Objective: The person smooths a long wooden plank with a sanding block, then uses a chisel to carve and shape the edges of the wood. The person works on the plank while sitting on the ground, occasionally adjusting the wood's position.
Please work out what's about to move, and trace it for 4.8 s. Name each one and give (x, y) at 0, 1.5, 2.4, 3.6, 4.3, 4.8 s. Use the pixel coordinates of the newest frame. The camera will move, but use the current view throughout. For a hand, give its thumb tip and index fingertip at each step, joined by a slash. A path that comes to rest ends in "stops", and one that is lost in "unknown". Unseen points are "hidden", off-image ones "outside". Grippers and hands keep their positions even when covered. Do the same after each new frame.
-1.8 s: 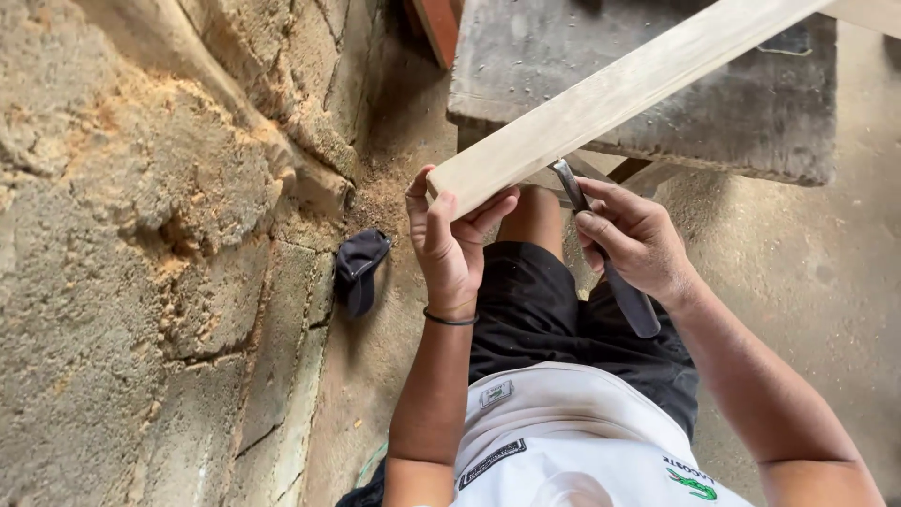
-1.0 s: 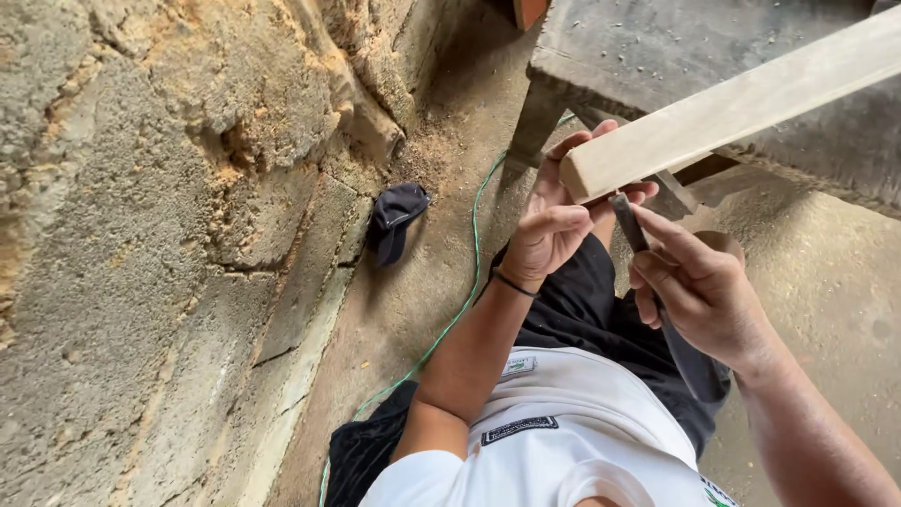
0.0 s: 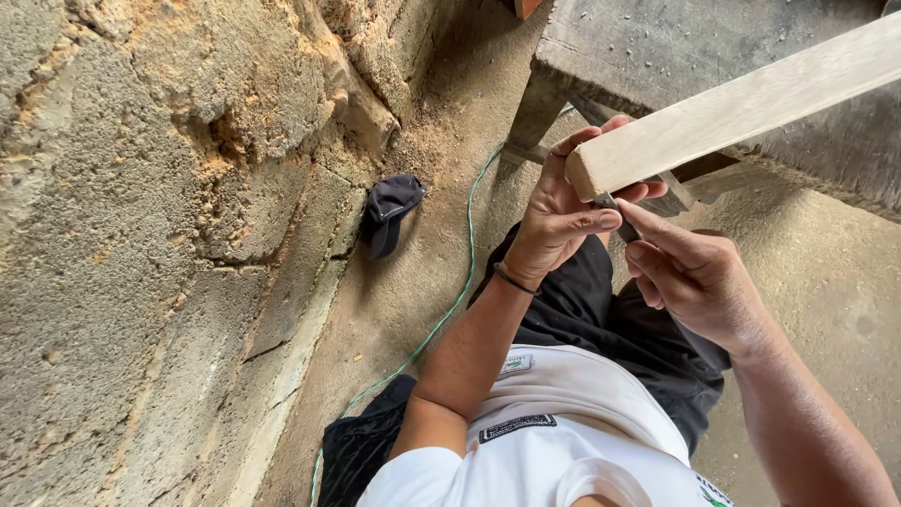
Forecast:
long pale wooden plank: (739, 107) (745, 97) (738, 98) (746, 95) (729, 92) (721, 79)
dark-handled chisel: (662, 284) (674, 287) (667, 300) (668, 306) (690, 280) (692, 261)
left hand: (612, 220)/(597, 135) (567, 168)/(597, 137) (611, 220)/(595, 135) (603, 209)/(590, 139) (596, 193)/(589, 127) (599, 186)/(581, 118)
right hand: (634, 251)/(618, 202) (646, 253)/(632, 195) (628, 247)/(605, 198) (621, 236)/(582, 197) (643, 229)/(614, 173) (635, 212)/(591, 167)

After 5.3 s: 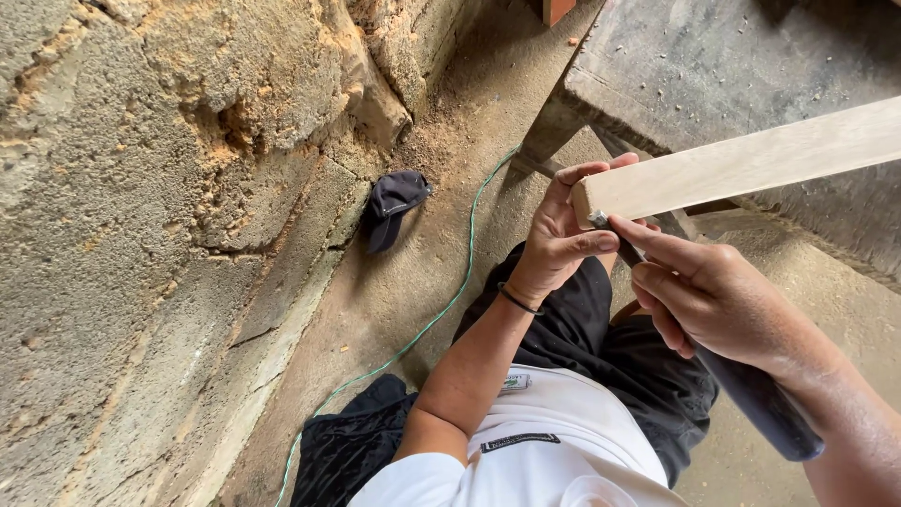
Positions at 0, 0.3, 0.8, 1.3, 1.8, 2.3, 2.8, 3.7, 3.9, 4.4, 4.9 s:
long pale wooden plank: (742, 163) (741, 159) (734, 159) (740, 157) (738, 154) (723, 158) (729, 162) (746, 171) (747, 166) (732, 162) (733, 164)
dark-handled chisel: (703, 334) (691, 322) (681, 319) (662, 301) (655, 283) (677, 301) (647, 339) (633, 345) (629, 337) (621, 329) (620, 331)
left hand: (613, 242)/(602, 171) (609, 228)/(601, 167) (601, 224)/(594, 165) (593, 210)/(590, 169) (584, 192)/(584, 166) (565, 192)/(585, 167) (589, 235)/(593, 168) (593, 229)/(597, 175) (587, 219)/(593, 168) stops
right hand: (644, 270)/(598, 223) (639, 263)/(594, 218) (630, 261)/(591, 213) (617, 246)/(578, 201) (608, 236)/(575, 198) (639, 250)/(612, 190) (608, 275)/(579, 218) (611, 284)/(582, 217) (595, 275)/(578, 213) (585, 269)/(573, 206) (600, 271)/(568, 201)

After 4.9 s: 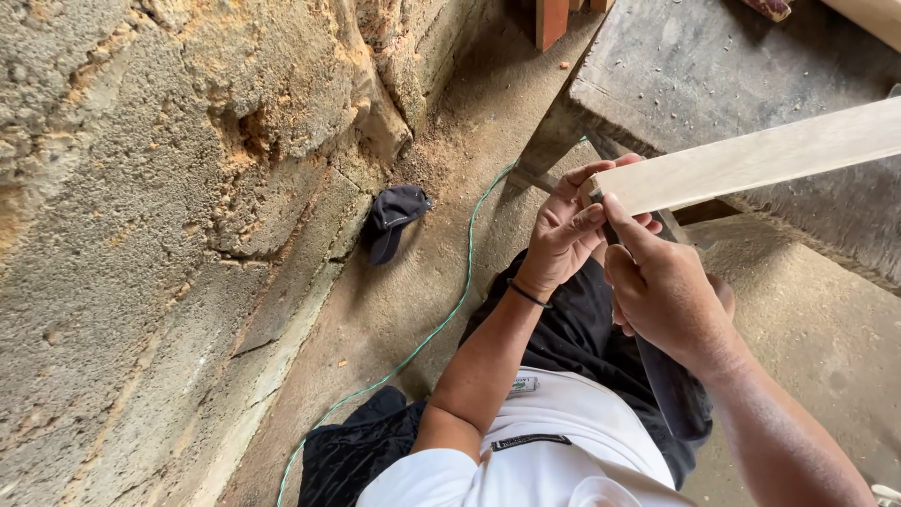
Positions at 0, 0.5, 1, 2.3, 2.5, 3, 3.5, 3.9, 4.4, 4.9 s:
dark-handled chisel: (646, 318) (648, 321) (647, 326) (633, 299) (636, 306) (640, 311) (634, 295) (645, 315) (628, 321) (632, 327)
left hand: (603, 214)/(609, 169) (606, 214)/(609, 163) (607, 217)/(611, 165) (594, 199)/(612, 170) (597, 203)/(606, 165) (600, 205)/(609, 167) (586, 190)/(604, 173) (575, 184)/(615, 160) (603, 216)/(612, 166) (603, 218)/(612, 174)
right hand: (626, 261)/(591, 198) (627, 265)/(599, 200) (630, 275)/(598, 204) (614, 243)/(590, 186) (615, 247)/(597, 187) (622, 256)/(597, 191) (610, 233)/(590, 175) (624, 265)/(610, 196) stops

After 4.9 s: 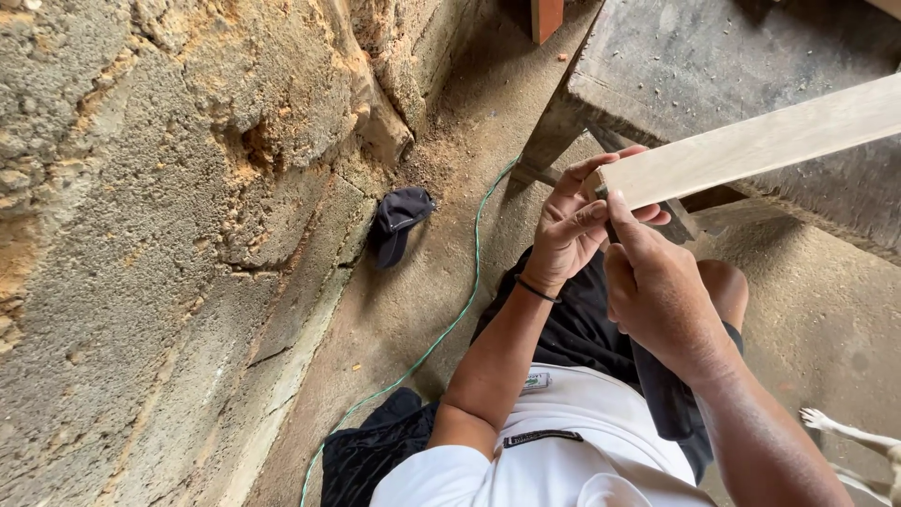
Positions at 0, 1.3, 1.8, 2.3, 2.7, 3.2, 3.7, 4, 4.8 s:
long pale wooden plank: (746, 146) (764, 144) (759, 143) (764, 139) (761, 130) (847, 53) (835, 21) (826, 20) (786, 28)
dark-handled chisel: (641, 315) (667, 315) (665, 308) (687, 278) (705, 246) (758, 204) (741, 170) (738, 148) (684, 144)
left hand: (605, 208)/(612, 163) (623, 220)/(616, 162) (612, 209)/(610, 162) (605, 181)/(606, 157) (595, 162)/(594, 141) (615, 54)/(626, 52) (621, 56)/(608, 24) (605, 57)/(597, 23) (616, 72)/(590, 36)
right hand: (624, 257)/(609, 189) (633, 253)/(609, 205) (626, 249)/(598, 208) (652, 228)/(651, 228) (690, 209)/(666, 195) (754, 170)/(716, 163) (725, 138)/(690, 79) (716, 112)/(674, 58) (654, 105)/(612, 65)

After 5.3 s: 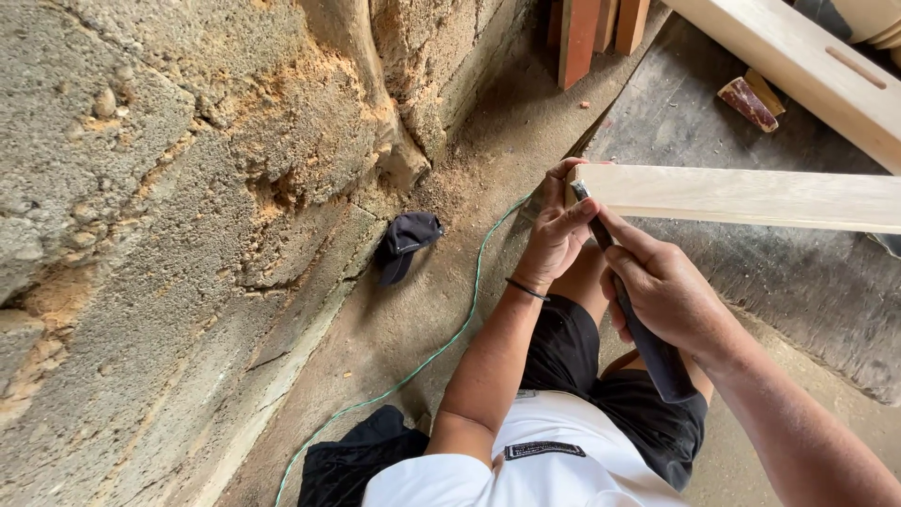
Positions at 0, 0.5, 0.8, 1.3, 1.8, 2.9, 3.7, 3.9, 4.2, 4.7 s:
long pale wooden plank: (739, 196) (742, 197) (743, 200) (740, 199) (735, 194) (751, 203) (763, 224) (770, 235) outside (895, 252)
dark-handled chisel: (629, 293) (635, 299) (627, 288) (624, 283) (638, 293) (594, 314) (623, 319) (666, 352) (770, 347) (783, 390)
left hand: (594, 196)/(582, 158) (597, 197)/(584, 160) (591, 190)/(585, 166) (586, 184)/(581, 168) (573, 171)/(589, 164) (585, 215)/(595, 162) (581, 209)/(598, 178) (589, 240)/(603, 191) (603, 220)/(602, 196) (672, 254)/(686, 222)
right hand: (611, 255)/(586, 209) (616, 260)/(590, 214) (610, 248)/(585, 205) (603, 241)/(581, 200) (624, 256)/(611, 198) (578, 271)/(564, 269) (615, 283)/(599, 265) (661, 312)/(644, 292) (766, 310)/(748, 295) (781, 358)/(784, 311)

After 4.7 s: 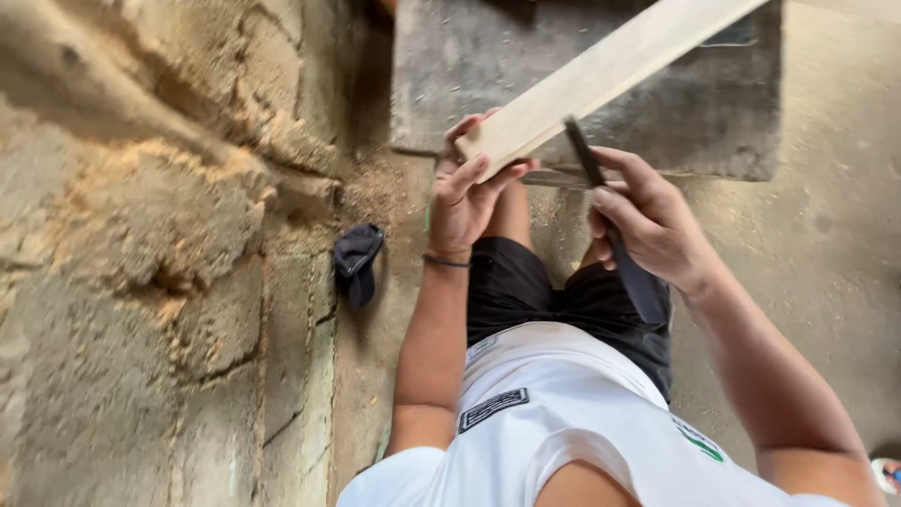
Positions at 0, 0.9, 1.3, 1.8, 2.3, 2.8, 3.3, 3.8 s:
long pale wooden plank: (641, 51) (622, 87) (620, 81) (616, 70) (607, 68) (614, 61) (615, 69) (659, 48)
dark-handled chisel: (614, 223) (621, 195) (632, 146) (619, 118) (613, 110) (619, 104) (612, 109) (535, 15)
left hand: (481, 155)/(476, 121) (485, 147)/(507, 143) (491, 144)/(517, 129) (492, 138)/(516, 127) (494, 138)/(511, 129) (497, 139)/(520, 126) (495, 144)/(524, 126) (507, 177)/(519, 136)
right hand: (598, 196)/(581, 154) (563, 194)/(559, 195) (540, 183)/(548, 182) (536, 177)/(538, 183) (519, 184)/(536, 181) (537, 177)/(550, 178) (518, 191)/(532, 190) (486, 34)/(441, 42)

